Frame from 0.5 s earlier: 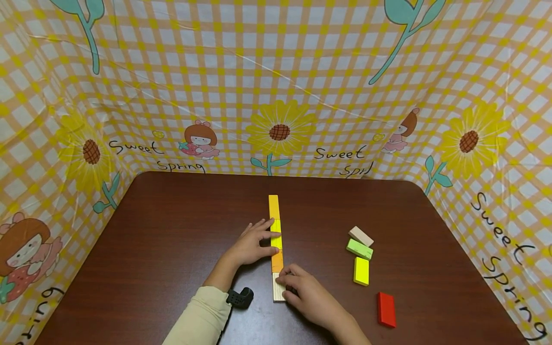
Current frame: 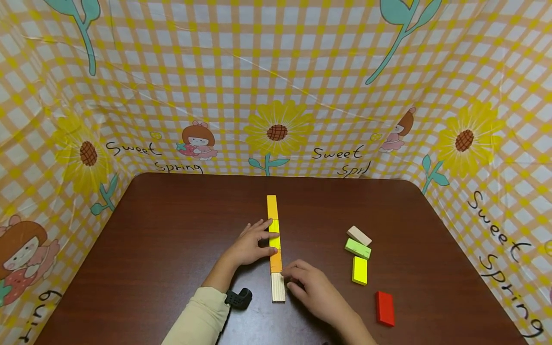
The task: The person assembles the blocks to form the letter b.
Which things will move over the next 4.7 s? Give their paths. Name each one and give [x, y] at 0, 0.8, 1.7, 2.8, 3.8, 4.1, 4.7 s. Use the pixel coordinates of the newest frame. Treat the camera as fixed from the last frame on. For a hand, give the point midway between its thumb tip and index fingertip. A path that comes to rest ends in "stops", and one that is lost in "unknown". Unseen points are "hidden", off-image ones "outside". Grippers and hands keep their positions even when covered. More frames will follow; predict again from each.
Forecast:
plain pale wooden block: [359, 236] hidden [358, 235] [358, 236] [332, 232] [321, 236] [305, 243]
right hand: [300, 277] [348, 238] [370, 230] [368, 233] [342, 232] [331, 236] [317, 244]

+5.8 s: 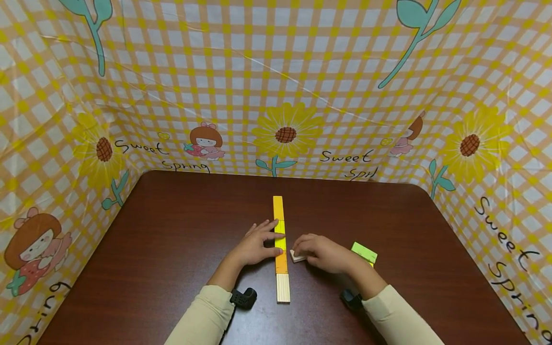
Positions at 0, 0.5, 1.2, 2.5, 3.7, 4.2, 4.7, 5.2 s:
light green block: [364, 252] [364, 252] [364, 252] [362, 252] [361, 251] [358, 252] [342, 250] [324, 259]
yellow block: [371, 265] [371, 265] [371, 265] [371, 265] [371, 265] [371, 265] [371, 265] [364, 275]
right hand: [314, 256] [312, 255] [311, 255] [367, 248] [373, 251] [369, 248] [354, 249] [372, 264]

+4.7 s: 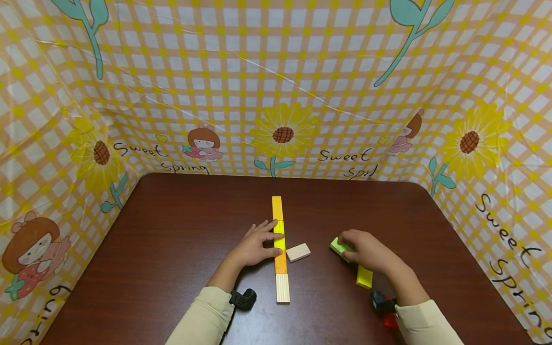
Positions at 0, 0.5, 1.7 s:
light green block: [342, 249] [324, 258] [324, 258]
yellow block: [365, 276] [364, 274] [334, 288]
right hand: [353, 248] [372, 263] unknown

